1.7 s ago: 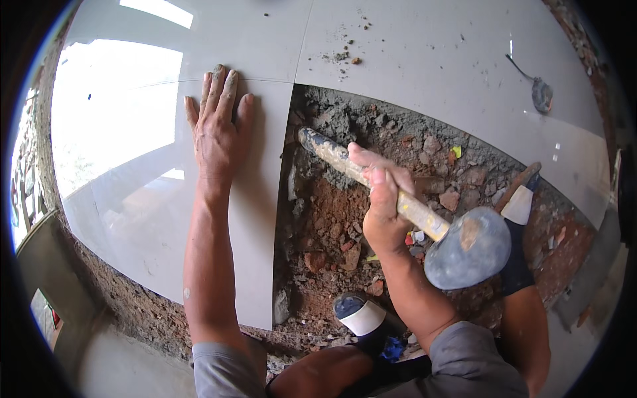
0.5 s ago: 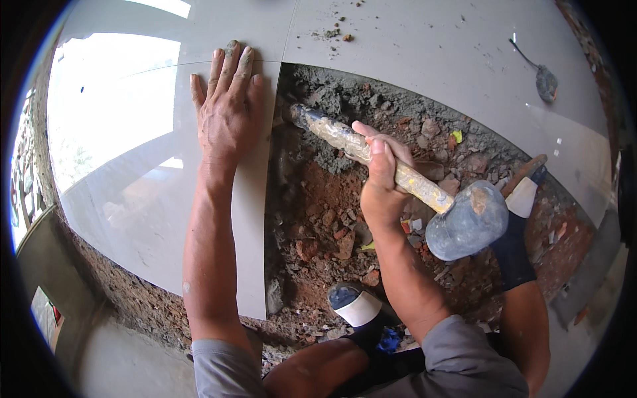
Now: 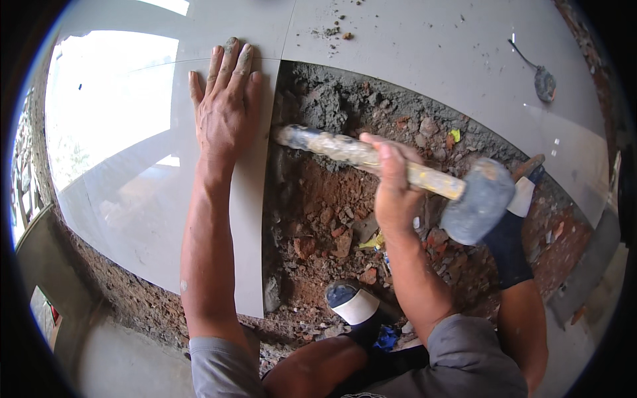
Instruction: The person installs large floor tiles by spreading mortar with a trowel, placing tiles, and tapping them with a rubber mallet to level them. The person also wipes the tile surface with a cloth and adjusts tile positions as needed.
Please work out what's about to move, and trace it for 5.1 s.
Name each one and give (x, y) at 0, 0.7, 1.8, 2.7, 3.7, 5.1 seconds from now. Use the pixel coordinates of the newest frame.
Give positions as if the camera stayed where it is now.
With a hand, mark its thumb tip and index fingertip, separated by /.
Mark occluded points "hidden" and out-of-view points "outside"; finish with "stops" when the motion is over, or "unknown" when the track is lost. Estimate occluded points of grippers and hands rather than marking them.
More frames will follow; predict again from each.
rubber mallet with wooden handle: (430, 179) (431, 175) (459, 216) (386, 161) (482, 177) (482, 187)
left hand: (255, 74)/(248, 47) (255, 75)/(249, 47) (262, 82)/(251, 52) (232, 176)/(181, 162) (281, 75)/(238, 48) (282, 250)/(261, 238)
right hand: (384, 148)/(373, 142) (399, 134)/(388, 128) (420, 178)/(415, 163) (372, 206)/(374, 180) (510, 203)/(510, 168) (497, 214)/(500, 192)

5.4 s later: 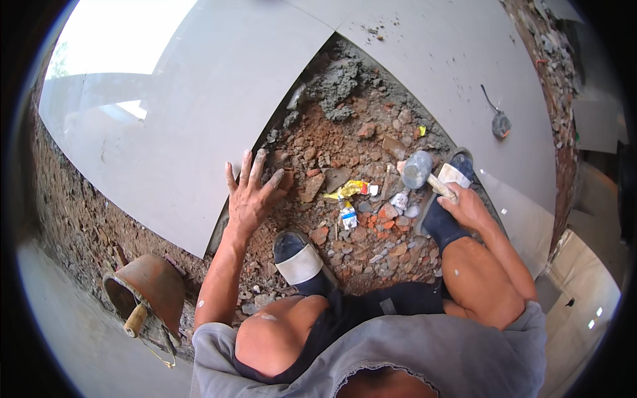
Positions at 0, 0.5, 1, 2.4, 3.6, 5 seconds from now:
rubber mallet with wooden handle: (432, 181) (429, 183) (427, 186) (550, 83) (473, 104) (387, 104)
reddish brick fragment: (285, 181) (303, 165) (321, 62) (326, 62) (326, 62) hidden
left hand: (281, 195)/(281, 172) (297, 175)/(292, 168) (323, 71)/(311, 67) (307, 65)/(296, 33) unknown
right hand: (441, 201)/(446, 187) (441, 204)/(446, 189) (441, 206)/(445, 193) (540, 69)/(524, 80) (455, 65)/(423, 70) (353, 130)/(364, 140)

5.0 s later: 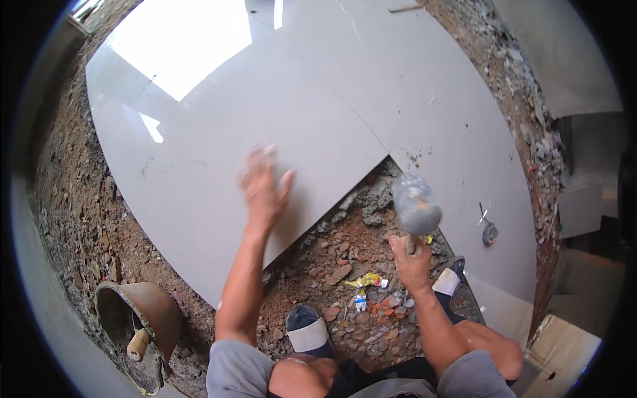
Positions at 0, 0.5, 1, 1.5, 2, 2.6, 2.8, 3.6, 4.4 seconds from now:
rubber mallet with wooden handle: (414, 219) (291, 207) (220, 180) (180, 188) (191, 188) (207, 187) stops
steel trowel with wooden handle: (137, 336) (137, 336) (137, 336) (137, 336) (141, 360) (195, 330) (292, 304) (287, 304) (307, 292)
left hand: (289, 175)/(269, 148) (189, 252)/(173, 252) (192, 247)/(175, 245) (227, 278)/(194, 285) (222, 326)/(205, 331) (220, 337)/(210, 335) (219, 337)/(210, 336) (217, 331)/(208, 329) (216, 327)/(206, 326)
right hand: (392, 237)/(396, 245) (323, 229)/(340, 211) (253, 184)/(270, 172) (198, 174)/(206, 154) (181, 344)/(160, 329) (262, 352)/(232, 318) (366, 307)/(353, 284) (314, 305)/(324, 290) (335, 297)/(344, 284)

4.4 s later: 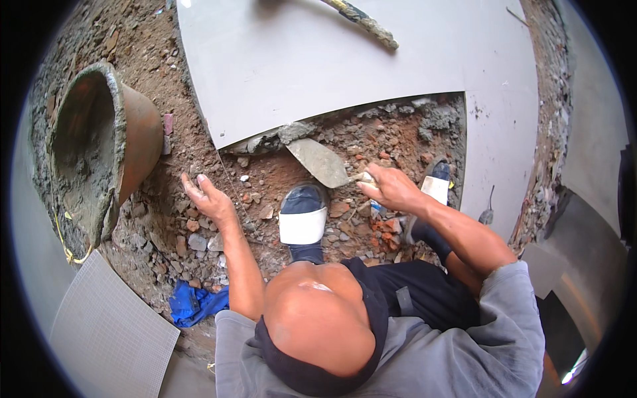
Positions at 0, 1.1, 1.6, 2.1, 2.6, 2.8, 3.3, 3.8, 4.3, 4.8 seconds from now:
steel trowel with wooden handle: (330, 169) (477, 132) (482, 118) (408, 152) (307, 150) (280, 158) (340, 139) (334, 166) (293, 170) (343, 138)
left hand: (198, 176)/(183, 175) (194, 168)/(173, 162) (206, 158)/(186, 153) (204, 172)/(185, 169) (192, 203)/(173, 207) (191, 201)/(171, 208) stops
right hand: (362, 186)/(373, 177) (487, 172)/(493, 163) (496, 149)/(499, 143) (446, 178)/(449, 171) (369, 171)/(367, 155) (340, 182)/(326, 159) (392, 176)/(381, 149) (382, 205)/(395, 196) (336, 203)/(337, 180) (392, 166)/(387, 151)

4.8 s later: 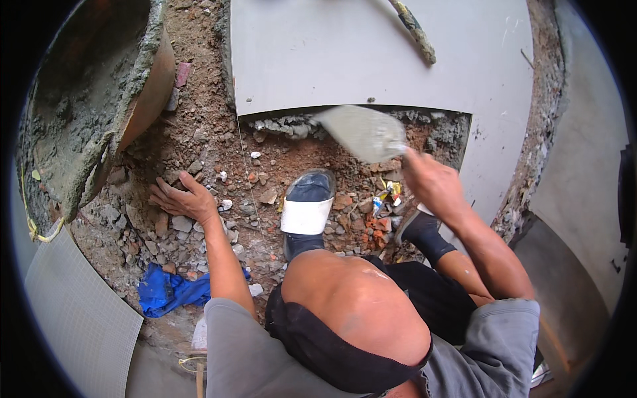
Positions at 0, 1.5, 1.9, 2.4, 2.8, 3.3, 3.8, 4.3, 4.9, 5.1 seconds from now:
steel trowel with wooden handle: (372, 136) (367, 169) (435, 168) (464, 164) (475, 138) (479, 144) (457, 140) (479, 138) (472, 168) (462, 163)
left hand: (183, 172)/(157, 177) (176, 173)/(152, 179) (170, 173)/(148, 178) (160, 173)/(141, 175) (160, 185)/(142, 191) (169, 179)/(144, 169) (369, 65)/(396, 31) (351, 96)/(370, 61) (437, 124)/(445, 100) (437, 110)/(444, 84)
right hand: (411, 171)/(410, 156) (383, 196)/(382, 198) (440, 189)/(437, 198) (474, 196)/(480, 194) (484, 166)/(487, 165) (489, 164)/(487, 167) (471, 166)/(472, 165) (487, 161)/(489, 165) (478, 196)/(474, 199) (467, 196)/(462, 199)

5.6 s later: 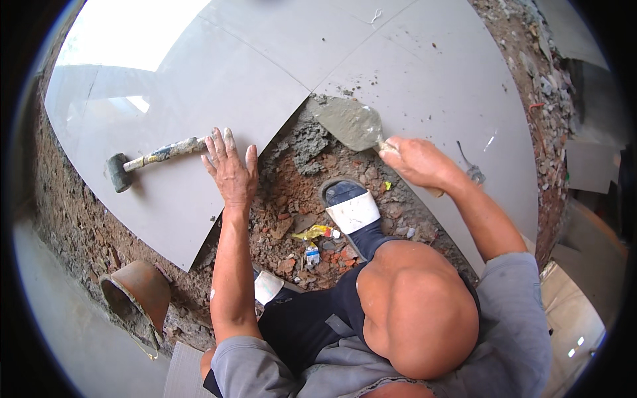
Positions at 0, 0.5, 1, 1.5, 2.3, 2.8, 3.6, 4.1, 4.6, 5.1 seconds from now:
steel trowel with wooden handle: (356, 127) (344, 154) (339, 144) (335, 146) (380, 181) (385, 163) (434, 223) (404, 212) (347, 193) (142, 202)
right hand: (383, 154)/(394, 154) (377, 179)/(367, 190) (363, 172)/(364, 175) (364, 170)/(354, 182) (402, 208)/(399, 217) (389, 204)/(404, 197) (429, 252)/(442, 249) (413, 300)/(423, 295) (379, 251)/(383, 235) (160, 223)/(157, 199)

